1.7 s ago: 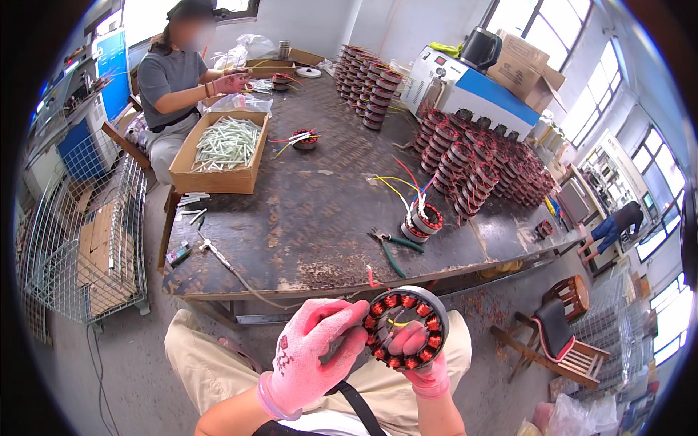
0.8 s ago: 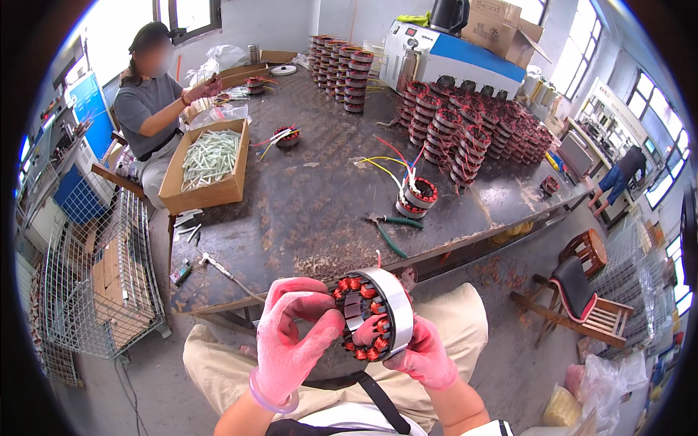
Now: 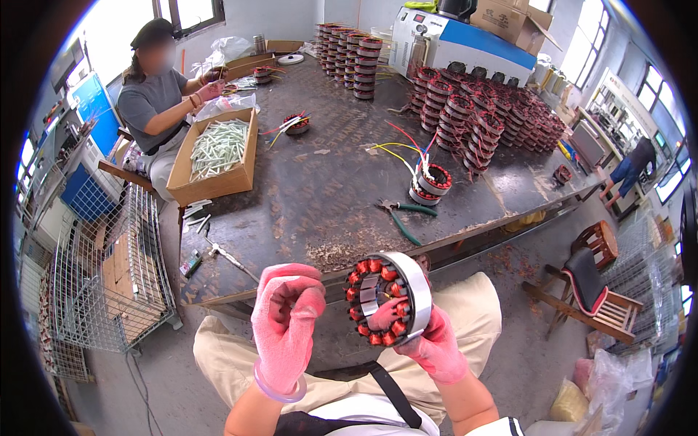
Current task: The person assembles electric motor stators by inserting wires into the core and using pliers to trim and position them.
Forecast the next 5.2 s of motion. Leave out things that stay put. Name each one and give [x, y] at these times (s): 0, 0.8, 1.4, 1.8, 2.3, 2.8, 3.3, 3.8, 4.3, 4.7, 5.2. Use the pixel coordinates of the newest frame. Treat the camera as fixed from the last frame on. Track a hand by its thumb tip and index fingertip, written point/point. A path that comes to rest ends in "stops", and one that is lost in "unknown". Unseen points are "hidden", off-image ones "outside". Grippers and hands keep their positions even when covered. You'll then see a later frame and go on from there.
copper-wound stator with red, blue and yellow leads: [388, 299] [377, 318] [308, 334] [296, 337] [297, 339] [322, 339] [294, 331] [317, 343] [327, 354] [303, 316] [305, 320]
left hand: [312, 292]/[316, 285] [337, 306]/[324, 302] [256, 333]/[263, 302] [270, 348]/[279, 316] [251, 330]/[276, 312] [273, 378]/[260, 279] [237, 343]/[294, 296] [265, 367]/[312, 306] [270, 377]/[318, 307] [243, 301]/[320, 289] [247, 306]/[319, 288]
right hand: [401, 349]/[384, 302] [391, 374]/[371, 329] [321, 387]/[313, 358] [328, 376]/[302, 356] [332, 378]/[307, 356] [323, 395]/[314, 357] [342, 330]/[335, 307] [355, 310]/[340, 303] [366, 315]/[350, 316] [360, 296]/[342, 302] [371, 302]/[348, 305]

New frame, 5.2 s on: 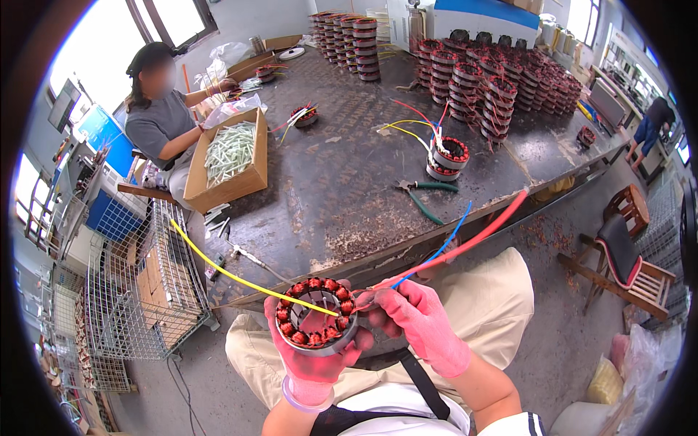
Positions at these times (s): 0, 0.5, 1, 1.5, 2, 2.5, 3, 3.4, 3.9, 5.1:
copper-wound stator with red, blue and yellow leads: [316, 316] [324, 313] [330, 311] [351, 300] [425, 286] [454, 136] [457, 143] stops
green-handled cutting pliers: [423, 194] [423, 194] [423, 194] [423, 194] [423, 194] [423, 194] [426, 194] [280, 218] [247, 207] [240, 199]
left hand: [264, 304]/[333, 281] [267, 298]/[342, 279] [273, 298]/[350, 283] [301, 296]/[347, 280] [367, 299]/[380, 273] [393, 338]/[395, 314] [414, 301]/[412, 290] [317, 297]/[315, 289] [219, 242]/[206, 232] [227, 244]/[222, 232]
right hand: [381, 293]/[360, 297] [388, 287]/[368, 293] [397, 279]/[375, 293] [360, 342]/[364, 305] [424, 322]/[432, 294] [454, 153]/[455, 142] [426, 227]/[434, 218] [284, 249]/[294, 242] [250, 237]/[254, 226] [240, 241]/[240, 233]

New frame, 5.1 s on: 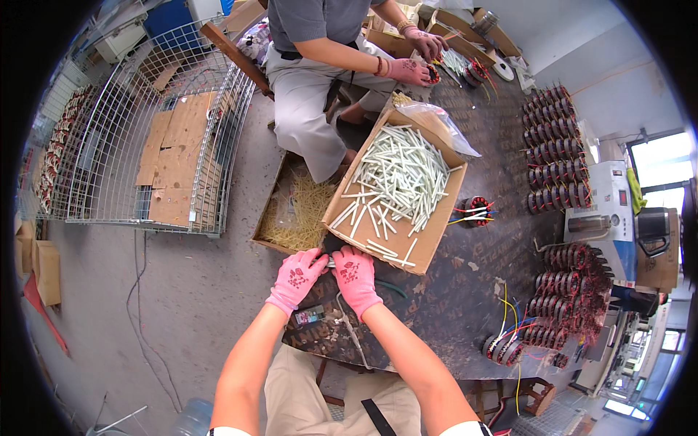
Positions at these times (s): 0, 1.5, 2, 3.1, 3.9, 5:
copper-wound stator with red, blue and yellow leads: [513, 353] [513, 353] [513, 353] [513, 353] [513, 353] [506, 376]
bunch of white insulating sleeves: [329, 262] [429, 331] [443, 311] [466, 200] hidden hidden
left hand: [321, 271]/[324, 257] [440, 291]/[436, 295] [436, 351]/[444, 278] [381, 347]/[363, 308] [350, 358]/[340, 329] [417, 377]/[428, 356]
right hand: [332, 268]/[337, 259] [418, 316]/[404, 312] [441, 297]/[429, 296] [463, 192]/[460, 189] [485, 186]/[457, 179] [488, 377]/[497, 374]

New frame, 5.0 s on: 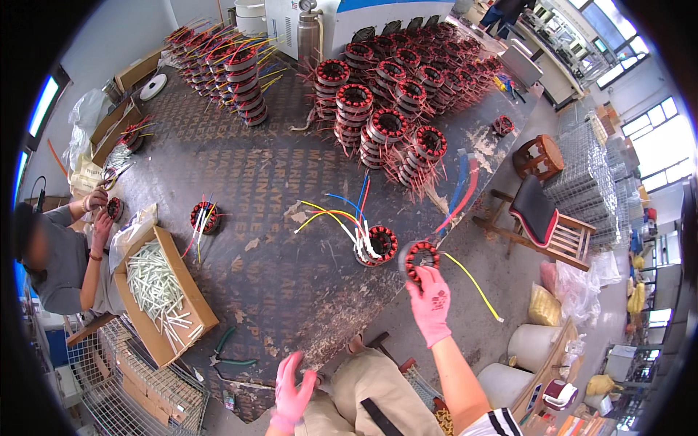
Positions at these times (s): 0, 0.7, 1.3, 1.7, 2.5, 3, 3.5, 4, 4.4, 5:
copper-wound stator with red, blue and yellow leads: [420, 261] [422, 239] stops
copper-wound stator with white-sleeved leads: [378, 243] [384, 241] [307, 311] [307, 311] [311, 320] stops
green-handled cutting pliers: [225, 355] [225, 355] [254, 367] [316, 372] [336, 362] [329, 357] [325, 360] [328, 361] [330, 357] [324, 364]
left hand: [313, 375]/[297, 355] [256, 366]/[243, 358] [254, 387]/[260, 379] [296, 371]/[301, 360] [311, 333]/[302, 315] [305, 307]/[297, 289] [299, 312]/[302, 302] [312, 305]/[310, 301] stops
right hand: [406, 282]/[413, 267] [391, 265]/[392, 250] [290, 360]/[290, 330] [323, 386]/[309, 377] [342, 359]/[326, 369] [337, 349]/[316, 361] [335, 351]/[311, 366] [338, 350]/[314, 365] [338, 345]/[319, 363] [335, 350]/[308, 367]

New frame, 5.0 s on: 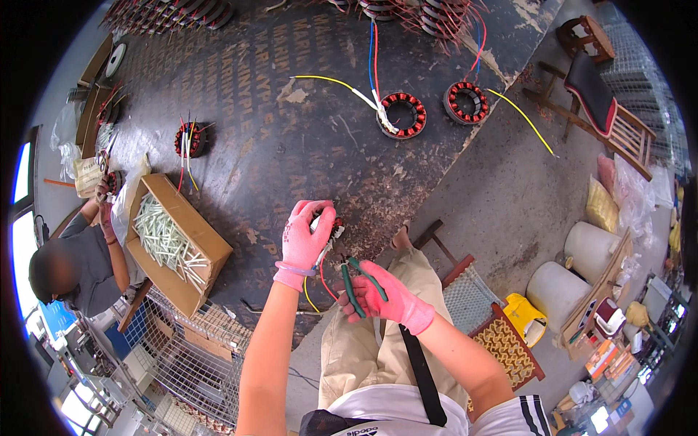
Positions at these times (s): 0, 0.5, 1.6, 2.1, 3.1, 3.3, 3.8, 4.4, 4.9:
copper-wound stator with white-sleeved leads: [328, 226] [324, 226] [324, 229] [316, 231] [375, 171] stops
copper-wound stator with white-sleeved leads: [401, 116] [401, 116] [401, 116] [401, 116] [373, 176] [390, 158] [401, 156] stops
green-handled cutting pliers: [356, 281] [360, 281] [355, 286] [380, 280] [415, 249] [414, 253] [398, 226] [405, 224] [410, 227]
left hand: [329, 211]/[327, 205] [330, 213]/[328, 206] [327, 214]/[327, 208] [305, 205]/[304, 202] [367, 166]/[372, 149] [376, 167]/[385, 140] [402, 148]/[399, 135] stops
right hand: [368, 261]/[337, 287] [372, 260]/[343, 289] [366, 267]/[336, 293] [396, 266]/[361, 285] [433, 238]/[395, 248] [430, 243]/[392, 255] [414, 215]/[378, 231] [422, 213]/[387, 231] [425, 210]/[389, 227]

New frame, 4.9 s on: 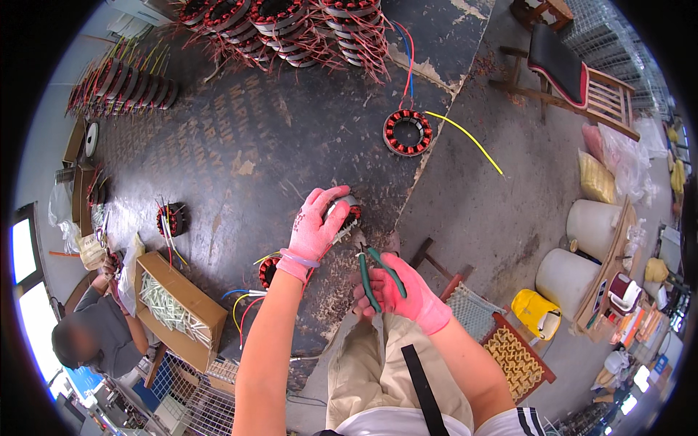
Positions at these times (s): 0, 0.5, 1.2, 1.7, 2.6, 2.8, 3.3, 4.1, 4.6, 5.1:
copper-wound stator with white-sleeved leads: [344, 215] [344, 214] [344, 216] [343, 217] [343, 219] [345, 218] [342, 219] [324, 211] stops
green-handled cutting pliers: [375, 272] [371, 283] [368, 277] [364, 277] [359, 280] [361, 280] [359, 280] [358, 323] [251, 362] [214, 358]
left hand: [346, 207]/[345, 190] [345, 208]/[344, 192] [346, 216]/[345, 197] [347, 220]/[346, 198] [343, 216]/[342, 197] [339, 215]/[343, 199] [342, 218]/[341, 199] [326, 332]/[317, 314] [242, 375]/[244, 376] [232, 369]/[219, 363]
right hand: [387, 254]/[355, 276] [383, 264]/[349, 286] [381, 261]/[348, 284] [378, 260]/[342, 282] [373, 264]/[339, 286] [375, 262]/[340, 285] [374, 260]/[341, 285] [344, 352]/[329, 312] [310, 363]/[305, 351] [311, 290]/[299, 269]

